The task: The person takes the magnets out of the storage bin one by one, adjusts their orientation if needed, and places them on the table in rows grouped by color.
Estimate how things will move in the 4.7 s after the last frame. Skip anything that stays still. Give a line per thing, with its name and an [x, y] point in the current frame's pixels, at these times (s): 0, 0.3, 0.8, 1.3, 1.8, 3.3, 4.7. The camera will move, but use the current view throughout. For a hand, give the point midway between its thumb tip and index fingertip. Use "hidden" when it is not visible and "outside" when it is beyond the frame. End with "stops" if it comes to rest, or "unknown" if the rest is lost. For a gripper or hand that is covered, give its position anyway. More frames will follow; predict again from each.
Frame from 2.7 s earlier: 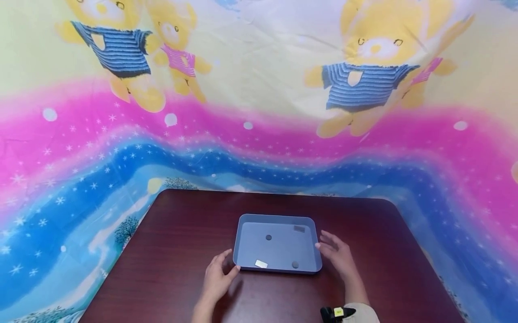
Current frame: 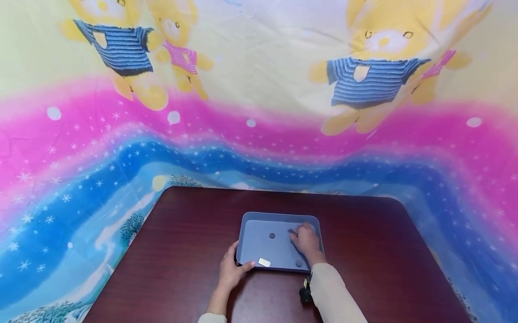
rectangular silver magnet: [292, 231] [293, 232] [293, 232] [291, 229] [297, 231] [333, 246] [332, 248]
right hand: [296, 238] [297, 236] [298, 235] [295, 232] [301, 234] [339, 249] [341, 240]

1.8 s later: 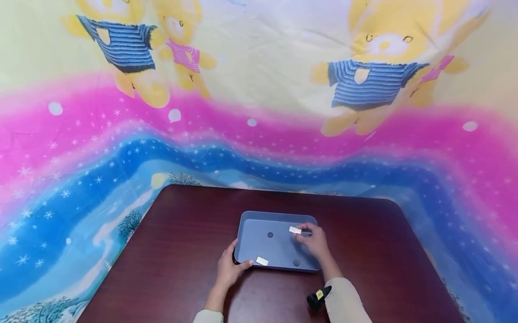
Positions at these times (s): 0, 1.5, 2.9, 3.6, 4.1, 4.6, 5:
rectangular silver magnet: [295, 231] [331, 246] stops
right hand: [299, 234] [336, 249] [338, 240] [325, 232] [307, 225] [292, 227] [281, 229]

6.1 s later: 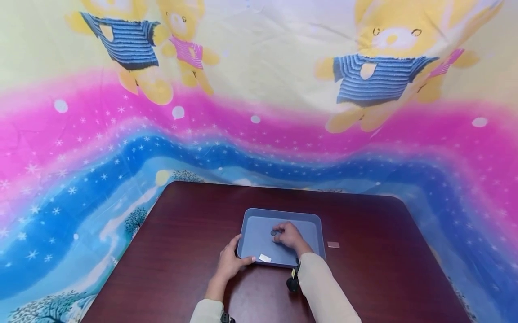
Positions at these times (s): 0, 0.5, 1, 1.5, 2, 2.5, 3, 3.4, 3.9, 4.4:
round dark magnet: [274, 233] [273, 235] [273, 237] [273, 237] [273, 238] [273, 238] [276, 229] [277, 229] [285, 235] [302, 240]
right hand: [275, 236] [274, 237] [274, 239] [275, 239] [274, 239] [275, 241] [278, 231] [279, 231] [287, 238] [304, 242]

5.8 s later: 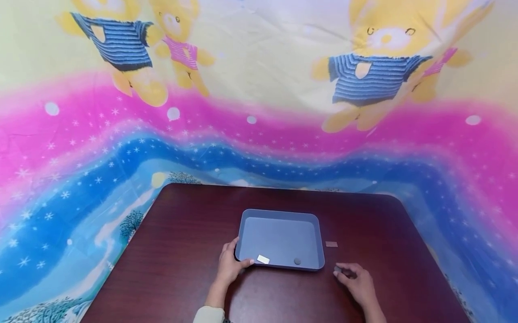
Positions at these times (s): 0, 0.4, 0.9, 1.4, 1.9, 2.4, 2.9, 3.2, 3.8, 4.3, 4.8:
round dark magnet: [297, 261] [297, 261] [297, 261] [297, 261] [297, 261] [297, 261] [297, 261] [297, 261] [297, 257] [294, 249] [292, 244]
right hand: [339, 270] [339, 274] [339, 273] [338, 257] [323, 248] [307, 245] [298, 254] [298, 261] [299, 261] [297, 251] [294, 234]

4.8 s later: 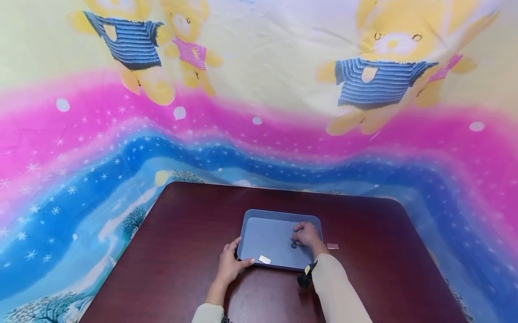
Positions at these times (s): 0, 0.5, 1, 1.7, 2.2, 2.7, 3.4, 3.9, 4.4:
round dark magnet: [294, 245] [293, 246] [288, 241] [289, 242] [294, 236] [295, 233] [301, 243] [323, 248] [345, 255]
right hand: [296, 236] [296, 244] [292, 243] [291, 243] [295, 238] [295, 234] [302, 243] [324, 249] [347, 255]

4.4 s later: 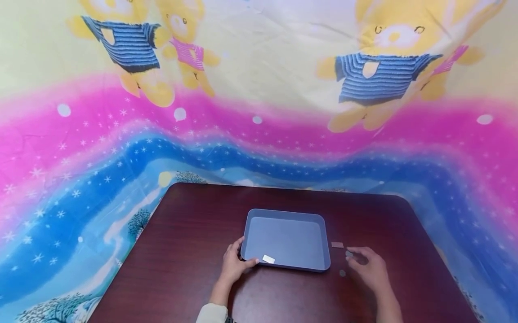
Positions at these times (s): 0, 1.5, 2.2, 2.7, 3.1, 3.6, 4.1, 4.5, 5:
round dark magnet: [349, 254] [366, 271] stops
right hand: [352, 254] [372, 274] [372, 260] [350, 246] [333, 242] [316, 235] [300, 236] [287, 243] [272, 246]

